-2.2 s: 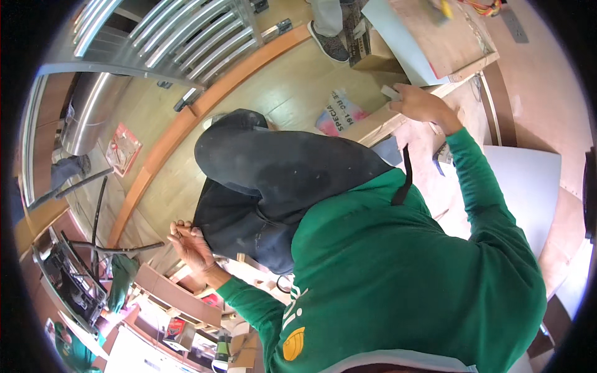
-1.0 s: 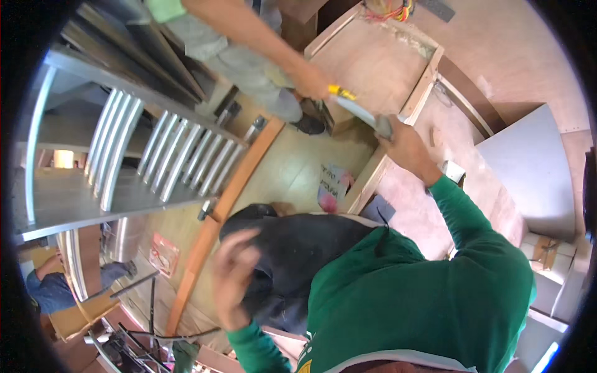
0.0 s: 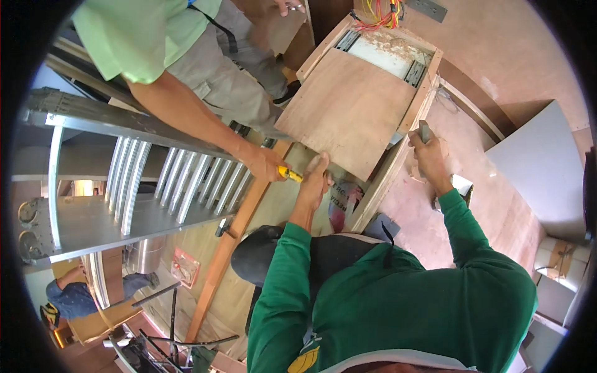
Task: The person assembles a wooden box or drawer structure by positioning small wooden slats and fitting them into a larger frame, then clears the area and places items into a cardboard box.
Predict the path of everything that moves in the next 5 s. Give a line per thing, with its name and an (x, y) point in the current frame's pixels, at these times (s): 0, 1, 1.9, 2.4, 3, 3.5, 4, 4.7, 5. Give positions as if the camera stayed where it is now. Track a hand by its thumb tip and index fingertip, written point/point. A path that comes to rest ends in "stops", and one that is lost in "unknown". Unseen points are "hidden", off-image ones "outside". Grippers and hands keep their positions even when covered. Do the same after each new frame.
grey sharpening stone: (424, 133) (391, 160) (398, 189) (413, 202) (413, 198) (414, 197) (414, 197) (365, 210) (303, 238)
left hand: (327, 153)/(332, 159) (337, 150)/(338, 156) (283, 200)/(286, 205) (286, 202)/(288, 206) (285, 203)/(287, 205) (285, 203)/(287, 204) (285, 203)/(286, 204) (250, 218)/(254, 208) (246, 280)/(255, 265)
right hand: (412, 135)/(413, 137) (375, 154)/(379, 159) (391, 199)/(402, 187) (403, 208)/(416, 192) (402, 208)/(417, 189) (403, 207)/(417, 190) (403, 208)/(417, 190) (347, 214)/(352, 208) (282, 237)/(288, 239)

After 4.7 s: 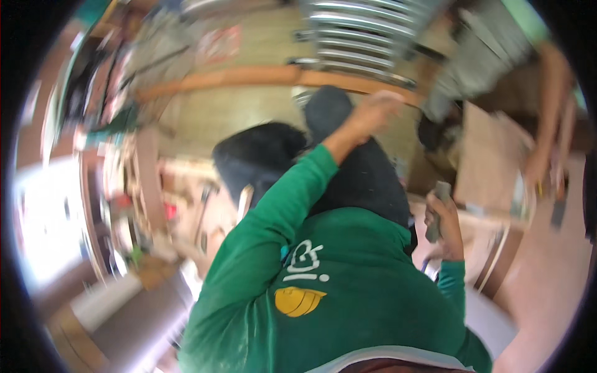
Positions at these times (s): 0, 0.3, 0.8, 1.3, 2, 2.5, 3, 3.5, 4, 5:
grey sharpening stone: (437, 211) (402, 166) (395, 159) (411, 153) hidden hidden hidden hidden hidden hidden
short reddish wood block: hidden hidden (216, 239) (216, 239) (216, 239) (216, 239) (216, 239) (216, 239) (224, 233) (182, 227)
left hand: (397, 103)/(401, 103) (358, 127)/(361, 127) (201, 253)/(205, 246) (206, 228)/(209, 224) (194, 229)/(201, 228) (196, 246)/(202, 242) (204, 253)/(213, 246) (230, 262)/(234, 259) (223, 224)/(217, 238) (185, 237)/(189, 230)
right hand: (430, 197)/(430, 198) (396, 145)/(388, 150) (390, 147)/(378, 139) (401, 155)/(407, 145) (387, 192)/(387, 189) (377, 178)/(380, 178) (392, 135)/(396, 137) (269, 102)/(269, 81) (262, 117)/(258, 96) (181, 237)/(175, 202)

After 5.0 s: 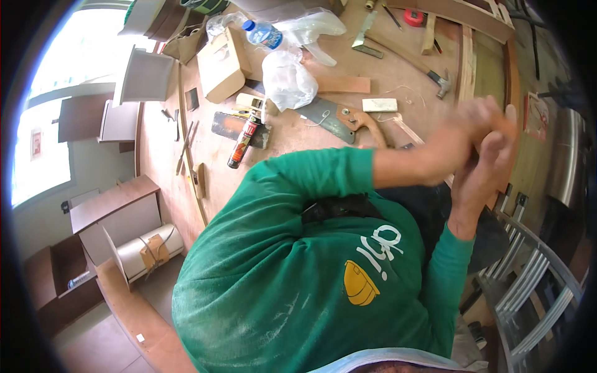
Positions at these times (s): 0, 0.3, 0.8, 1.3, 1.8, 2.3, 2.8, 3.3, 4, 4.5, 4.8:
short reddish wood block: (502, 129) (518, 177) (500, 220) hidden hidden hidden (514, 220) (525, 229) (525, 230) (515, 207) (516, 201)
flat brown wooden slat: (342, 85) (342, 85) (351, 85) outside outside outside hidden hidden hidden hidden hidden
white plastic bag: (288, 81) (288, 81) (288, 81) (288, 81) (288, 81) (288, 81) (288, 81) (260, 77) (254, 91) (444, 82) (504, 159)
left hand: (479, 110)/(487, 123) (449, 151)/(466, 129) (339, 94)/(342, 75) (411, 9)/outside outside outside (338, 93)/(341, 78) (277, 99)/(281, 78) (250, 84)/(245, 82) (419, 73)/(430, 78) (504, 151)/(505, 140)
right hand: (505, 137)/(509, 114) (530, 164)/(525, 146) (511, 213)/(514, 208) (504, 211)/(505, 207) (499, 203)/(501, 200) (502, 203)/(502, 199) (524, 215)/(522, 207) (527, 219)/(527, 211) (528, 220)/(527, 212) (518, 198)/(519, 182) (493, 165)/(501, 149)

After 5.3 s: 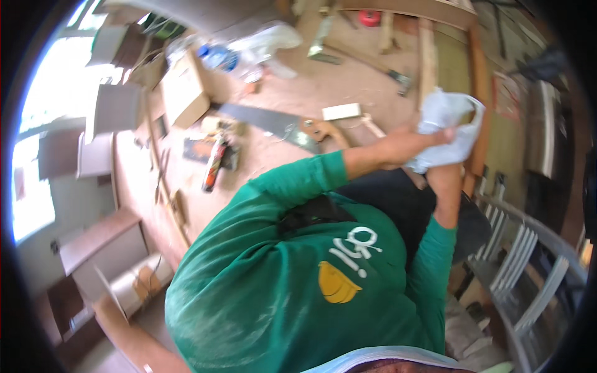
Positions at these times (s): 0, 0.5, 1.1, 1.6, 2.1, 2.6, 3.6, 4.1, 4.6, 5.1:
short reddish wood block: (493, 172) (492, 160) (478, 171) (464, 181) (454, 167) (444, 154) (410, 108) (397, 94) (384, 81) (384, 81)
white plastic bag: (446, 131) (440, 124) (467, 156) (446, 173) (443, 181) (438, 142) (395, 99) (390, 96) (397, 93) (397, 93)
tiny reddish wood cube: (254, 88) (254, 88) (254, 88) (254, 88) (254, 88) (254, 88) (242, 96) (403, 88) hidden hidden
left hand: (453, 136)/(445, 129) (420, 103)/(429, 96) (456, 147)/(457, 135) (454, 157)/(462, 152) (449, 181)/(460, 158) (432, 125)/(432, 116) (258, 92)/(249, 92) (401, 107)/(404, 99) (344, 65)/(345, 59) (365, 32)/(359, 30)
right hand: (430, 136)/(436, 121) (477, 150)/(478, 145) (461, 176)/(465, 172) (471, 161)/(467, 164) (431, 172)/(435, 168) (428, 153)/(446, 142) (442, 111)/(445, 102) (445, 115)/(447, 104) (451, 119)/(450, 107) (451, 117)/(449, 107)

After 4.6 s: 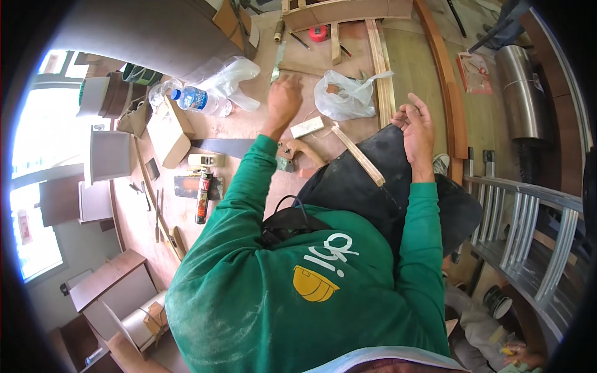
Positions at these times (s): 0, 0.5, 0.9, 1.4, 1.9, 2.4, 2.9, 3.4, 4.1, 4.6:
thin black pencil: (299, 40) (308, 39) (286, 52) (366, 83) (495, 211) (390, 268) hidden hidden hidden hidden
metal try square: (277, 67) (277, 67) (277, 67) (277, 67) (277, 67) (277, 67) (277, 67) (277, 67) (276, 73) (261, 89)
left hand: (301, 83)/(301, 78) (320, 48)/(314, 47) (295, 56)/(291, 57) (366, 91)/(358, 79) (413, 139)/(419, 125) (414, 132)/(419, 123) (388, 164)/(388, 152) (357, 164)/(357, 154) (287, 75)/(269, 72) (254, 94)/(255, 92)
right hand: (409, 106)/(407, 96) (409, 105)/(407, 96) (402, 93)/(397, 85) (405, 101)/(393, 95) (481, 216)/(477, 203) (385, 272)/(384, 273) (420, 246)/(421, 245) (515, 257)/(517, 250) (443, 262)/(447, 256) (425, 257)/(430, 252)

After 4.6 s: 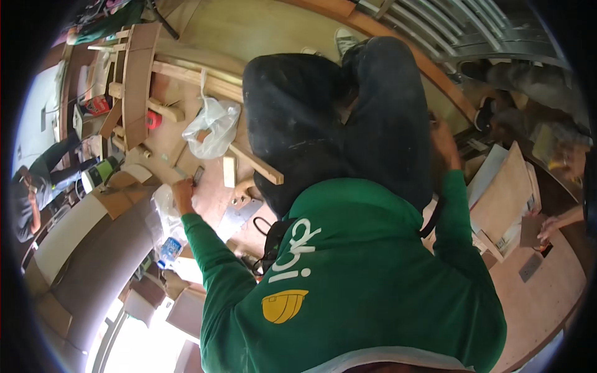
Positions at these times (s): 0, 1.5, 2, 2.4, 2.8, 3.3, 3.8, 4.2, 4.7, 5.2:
metal try square: (190, 173) (227, 132) (471, 136) (420, 141) hidden hidden hidden hidden hidden hidden
hand saw with wooden handle: (235, 214) (235, 214) (235, 214) (235, 214) (235, 214) (235, 214) (235, 214) (234, 220) (220, 215) (203, 209)
left hand: (192, 180)/(191, 178) (227, 110)/(209, 79) (354, 110)/(358, 71) (237, 115)/(233, 92) (226, 128)/(219, 105) (179, 165)/(167, 155) (223, 197)/(209, 189) (248, 206)/(230, 197) (226, 209)/(220, 205) (202, 196)/(189, 194)
right hand: (429, 121)/(429, 110) (398, 45)/(383, 5) (461, 120)/(459, 128) (410, 150)/(412, 155) (387, 151)/(390, 154) (419, 124)/(423, 125) (445, 27)/(440, 18) (312, 43)/(310, 31) (342, 35)/(339, 27) (341, 38)/(340, 30)

